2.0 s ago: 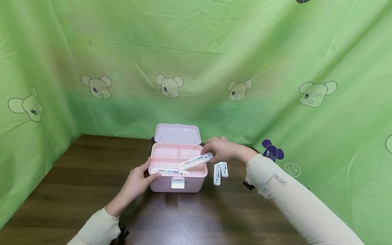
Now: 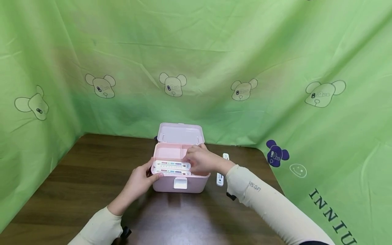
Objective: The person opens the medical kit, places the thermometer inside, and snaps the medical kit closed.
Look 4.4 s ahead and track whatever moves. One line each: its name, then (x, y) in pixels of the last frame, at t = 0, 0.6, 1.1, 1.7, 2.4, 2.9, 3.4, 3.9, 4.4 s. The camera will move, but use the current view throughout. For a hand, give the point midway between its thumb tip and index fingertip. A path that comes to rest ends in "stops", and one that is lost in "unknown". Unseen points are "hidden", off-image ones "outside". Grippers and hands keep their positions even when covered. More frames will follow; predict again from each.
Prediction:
white cased thermometer: (227, 159) (227, 159) (227, 159) (227, 159) (227, 159) (234, 169) (233, 168) (233, 166) (238, 164)
right hand: (197, 166) (198, 166) (199, 162) (226, 153) (243, 162) (240, 171) (239, 174) (242, 174) (249, 170)

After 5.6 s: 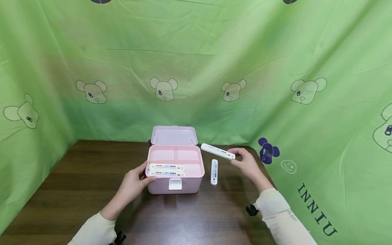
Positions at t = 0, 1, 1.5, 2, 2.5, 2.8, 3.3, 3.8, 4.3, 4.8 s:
white cased thermometer: (218, 152) (199, 164) (194, 168) (185, 168) (175, 169) (173, 171) (168, 171) stops
right hand: (240, 156) (222, 162) (215, 165) (207, 166) (200, 167) (197, 169) (193, 170) (192, 171) (193, 166) (211, 146)

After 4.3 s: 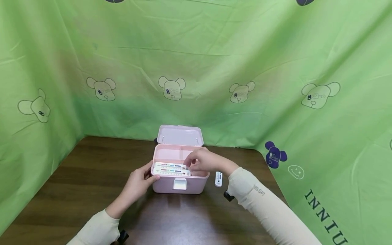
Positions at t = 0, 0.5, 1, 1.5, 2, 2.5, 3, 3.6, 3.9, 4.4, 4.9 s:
white cased thermometer: (219, 178) (219, 178) (219, 178) (220, 173) (220, 171) (221, 170) (223, 170) (228, 164) (230, 159) (227, 154) (216, 155)
right hand: (198, 167) (218, 147) (232, 157) (234, 172) (228, 181) (231, 181) (238, 179) (245, 171) (248, 167) (247, 159) (236, 157)

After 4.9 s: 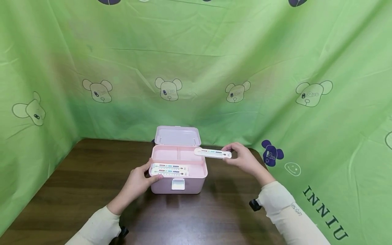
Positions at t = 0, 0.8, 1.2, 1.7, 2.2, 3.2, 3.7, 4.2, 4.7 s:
white cased thermometer: (213, 154) (199, 162) (196, 162) (187, 162) (181, 162) (170, 162) stops
left hand: (168, 167) (168, 166) (168, 166) (168, 166) (168, 165) (166, 163) (166, 163) (163, 158) (162, 147)
right hand: (233, 156) (219, 160) (218, 161) (209, 161) (204, 162) (193, 165) (193, 163) (198, 159) (208, 147)

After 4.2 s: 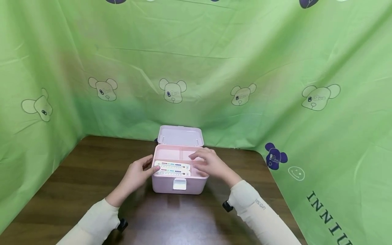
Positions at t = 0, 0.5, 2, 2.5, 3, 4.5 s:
left hand: (167, 161) (166, 149) (170, 140) (170, 138) (169, 139) (166, 144)
right hand: (202, 162) (213, 149) (214, 145) (214, 143) (216, 143) (216, 148)

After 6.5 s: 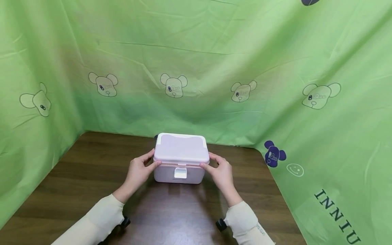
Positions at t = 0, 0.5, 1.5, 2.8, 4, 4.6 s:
right hand: (214, 159) (213, 156) (216, 157) (193, 172) (193, 169) (194, 161)

